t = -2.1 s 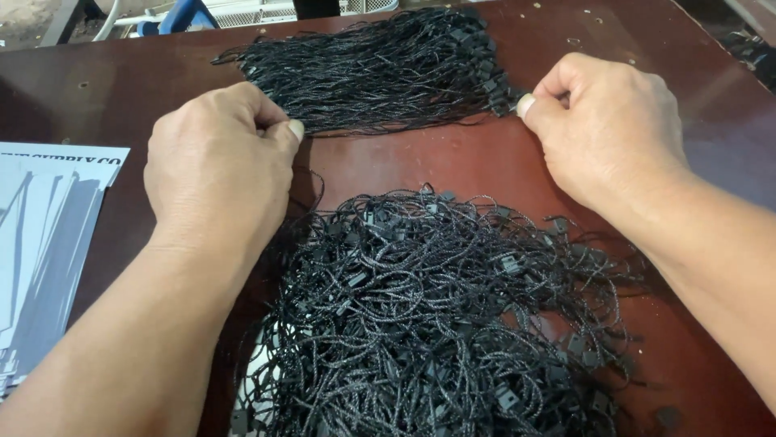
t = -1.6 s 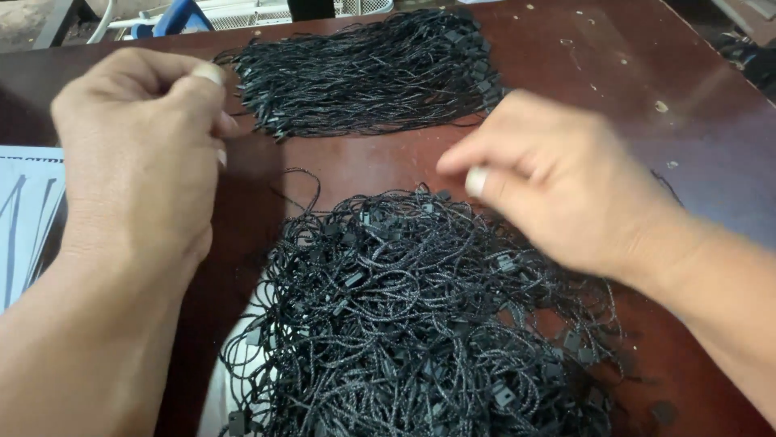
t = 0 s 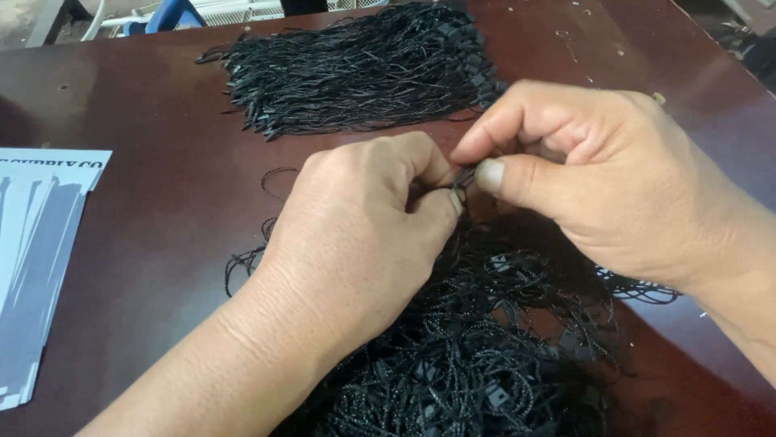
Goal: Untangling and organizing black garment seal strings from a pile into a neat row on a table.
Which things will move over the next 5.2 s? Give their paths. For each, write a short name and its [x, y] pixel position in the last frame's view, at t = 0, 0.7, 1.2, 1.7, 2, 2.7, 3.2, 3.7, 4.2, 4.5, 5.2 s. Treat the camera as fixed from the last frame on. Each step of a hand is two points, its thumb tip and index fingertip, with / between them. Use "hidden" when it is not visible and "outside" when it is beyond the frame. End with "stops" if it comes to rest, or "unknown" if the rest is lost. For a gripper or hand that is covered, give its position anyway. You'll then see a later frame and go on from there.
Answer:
black seal string: [464, 180] [466, 155] [483, 139] [482, 126] [475, 134] [408, 126] [404, 123] [402, 119] hidden hidden hidden
left hand: [448, 192]/[441, 216] [434, 130]/[432, 103] [442, 184]/[431, 224] [509, 146]/[457, 77] [487, 164]/[476, 200] [275, 145]/[290, 166] [274, 133]/[280, 157] [290, 134]/[264, 133] [303, 178]/[254, 170] [229, 161]/[246, 164] [296, 169]/[315, 186]
right hand: [482, 174]/[456, 163] [490, 145]/[472, 127] [522, 83]/[535, 95] [485, 129]/[494, 108] [485, 117]/[494, 88] [532, 122]/[532, 112] [526, 110]/[526, 110] [522, 98]/[523, 100] [563, 85]/[556, 87] [558, 93]/[556, 83] [552, 218]/[535, 214]

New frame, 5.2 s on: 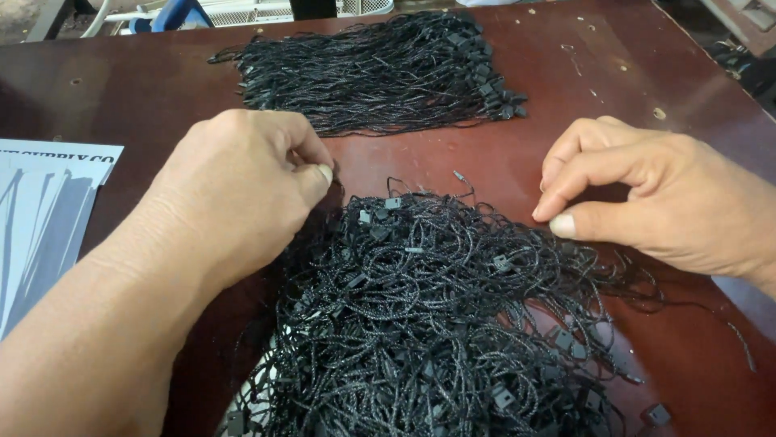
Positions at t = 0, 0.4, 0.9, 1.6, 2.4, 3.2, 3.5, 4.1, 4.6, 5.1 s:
black seal string: hidden [537, 211] [536, 210] [478, 125] [410, 140] hidden hidden hidden hidden hidden
left hand: [307, 172]/[325, 189] [342, 143]/[367, 147] [386, 151]/[406, 136] [424, 147]/[433, 171] [288, 151]/[290, 166] [310, 170]/[257, 155] [298, 176]/[288, 168] [384, 207]/[380, 218] [431, 166]/[422, 168] [427, 158]/[422, 155]
right hand: [556, 227]/[539, 223] [532, 182]/[522, 181] [527, 161]/[544, 175] [543, 86]/[524, 76] [532, 125]/[529, 133] [555, 107]/[547, 112] [572, 170]/[547, 171] [539, 192]/[517, 187] [440, 193]/[427, 171] [412, 201]/[413, 196]

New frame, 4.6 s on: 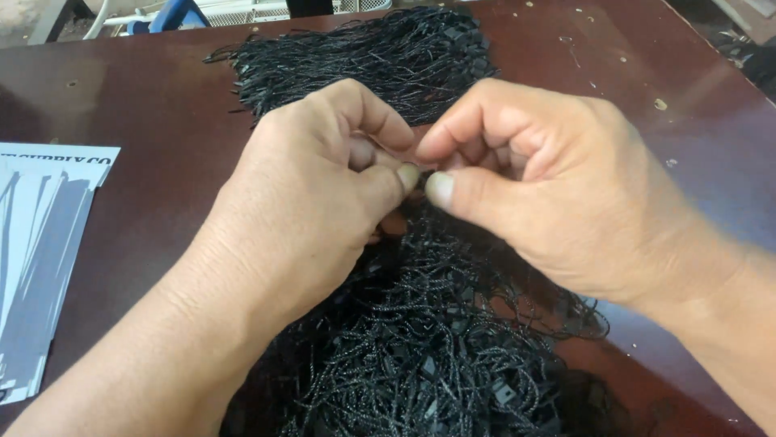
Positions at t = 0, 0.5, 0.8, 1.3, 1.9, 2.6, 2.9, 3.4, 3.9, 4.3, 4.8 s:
black seal string: [421, 188] [415, 185] [435, 169] [476, 131] [460, 157] [495, 118] [501, 172] [492, 159] [498, 156] [500, 168] [452, 143]
left hand: [425, 161]/[415, 163] [421, 152]/[416, 149] [410, 186]/[418, 171] [450, 159]/[452, 187] [369, 177]/[377, 182] [434, 102]/[438, 152] [414, 251]/[420, 235] [404, 229]/[410, 224] [410, 185]/[425, 194] [423, 215]/[409, 246] [315, 192]/[328, 195]
right hand: [435, 188]/[421, 166] [407, 197]/[408, 191] [454, 152]/[469, 160] [501, 94]/[486, 74] [550, 124]/[541, 111] [569, 111]/[575, 102] [616, 91]/[620, 80] [607, 99]/[609, 92] [590, 101]/[604, 93] [579, 106]/[589, 109] [588, 78]/[590, 81]

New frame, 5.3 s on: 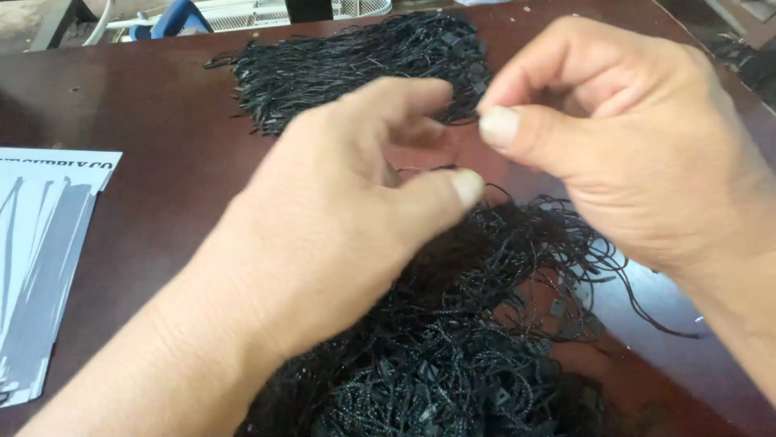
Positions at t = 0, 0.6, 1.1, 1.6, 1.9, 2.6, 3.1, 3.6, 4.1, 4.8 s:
black seal string: [475, 152] [436, 124] [410, 152] [401, 136] [397, 133] [399, 136] hidden hidden hidden hidden
black seal string: hidden hidden hidden hidden hidden hidden hidden hidden [425, 204] [462, 190]
left hand: [472, 181]/[452, 93] [297, 132]/[317, 132] [288, 166]/[294, 185] [290, 141]/[274, 159] [280, 143]/[273, 157] [381, 233]/[364, 242] [361, 193]/[367, 206] [320, 211]/[354, 214] [389, 221]/[391, 214] [415, 154]/[407, 104]
right hand: [482, 124]/[495, 109] [570, 116]/[568, 116] [534, 135]/[525, 143] [515, 125]/[521, 135] [512, 118]/[521, 124] [533, 106]/[533, 110] [522, 109]/[526, 104] [440, 206]/[446, 211] [451, 207]/[439, 209] [471, 170]/[484, 176]

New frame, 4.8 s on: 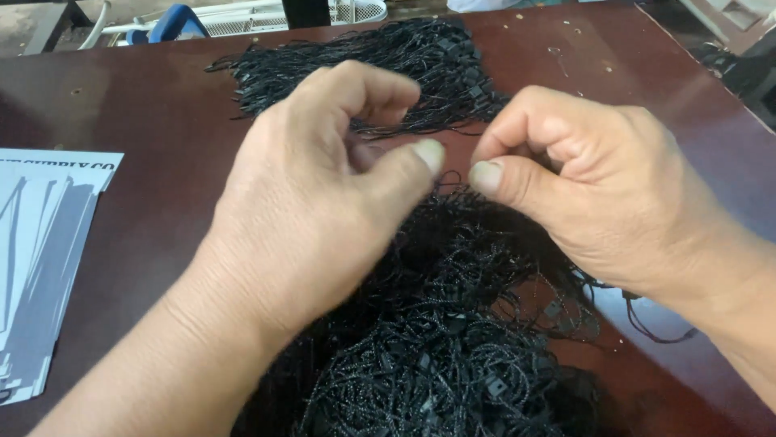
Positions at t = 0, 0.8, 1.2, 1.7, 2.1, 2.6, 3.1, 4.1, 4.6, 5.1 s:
black seal string: [467, 188] [502, 135] [486, 150] [435, 153] [432, 171] [424, 159] [418, 127] [421, 150] [412, 147] [408, 128]
left hand: [426, 149]/[417, 103] [473, 201]/[437, 247] [416, 160]/[407, 184] [348, 151]/[333, 174] [331, 168]/[328, 190] [303, 166]/[313, 180] [295, 120]/[300, 146] [294, 159]/[303, 167] [285, 155]/[299, 167] [295, 131]/[281, 151]
right hand: [475, 169]/[488, 175] [586, 37]/[571, 35] [574, 120]/[564, 115] [551, 142]/[521, 133] [540, 139]/[505, 133] [547, 140]/[521, 127] [545, 121]/[536, 124] [540, 135]/[536, 141] [532, 131]/[532, 132] [520, 114]/[525, 127]

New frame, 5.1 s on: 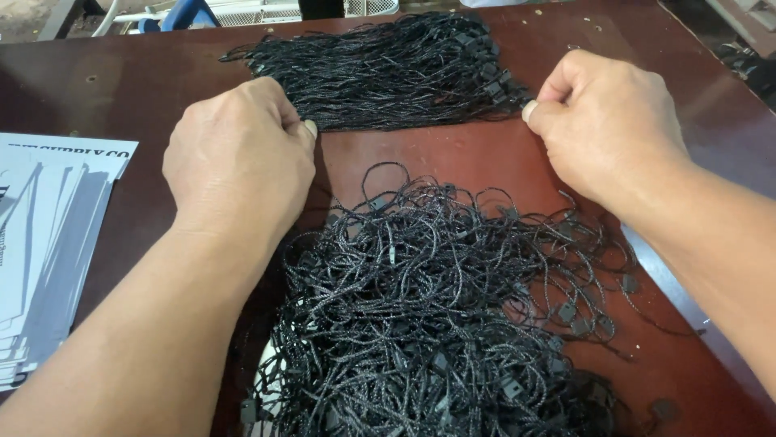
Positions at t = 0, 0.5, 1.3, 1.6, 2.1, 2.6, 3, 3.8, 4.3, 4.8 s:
black seal string: hidden hidden hidden hidden [381, 165] [442, 190] [444, 168] [471, 128] [420, 138] [417, 129]
left hand: [306, 124]/[290, 144] [339, 126]/[351, 130] [372, 198]/[372, 220] [369, 202]/[368, 222] [373, 113]/[358, 149] [451, 154]/[432, 152] [388, 159]/[409, 154] [365, 136]/[361, 172] [301, 158]/[304, 176] [299, 150]/[303, 163]
right hand: [535, 110]/[540, 123] [557, 109]/[552, 119] [562, 113]/[558, 120] [562, 114]/[558, 121] [564, 108]/[562, 111] [438, 184]/[440, 160] [475, 135]/[485, 135] [580, 124]/[580, 123] [536, 125]/[537, 130] [530, 118]/[535, 120]

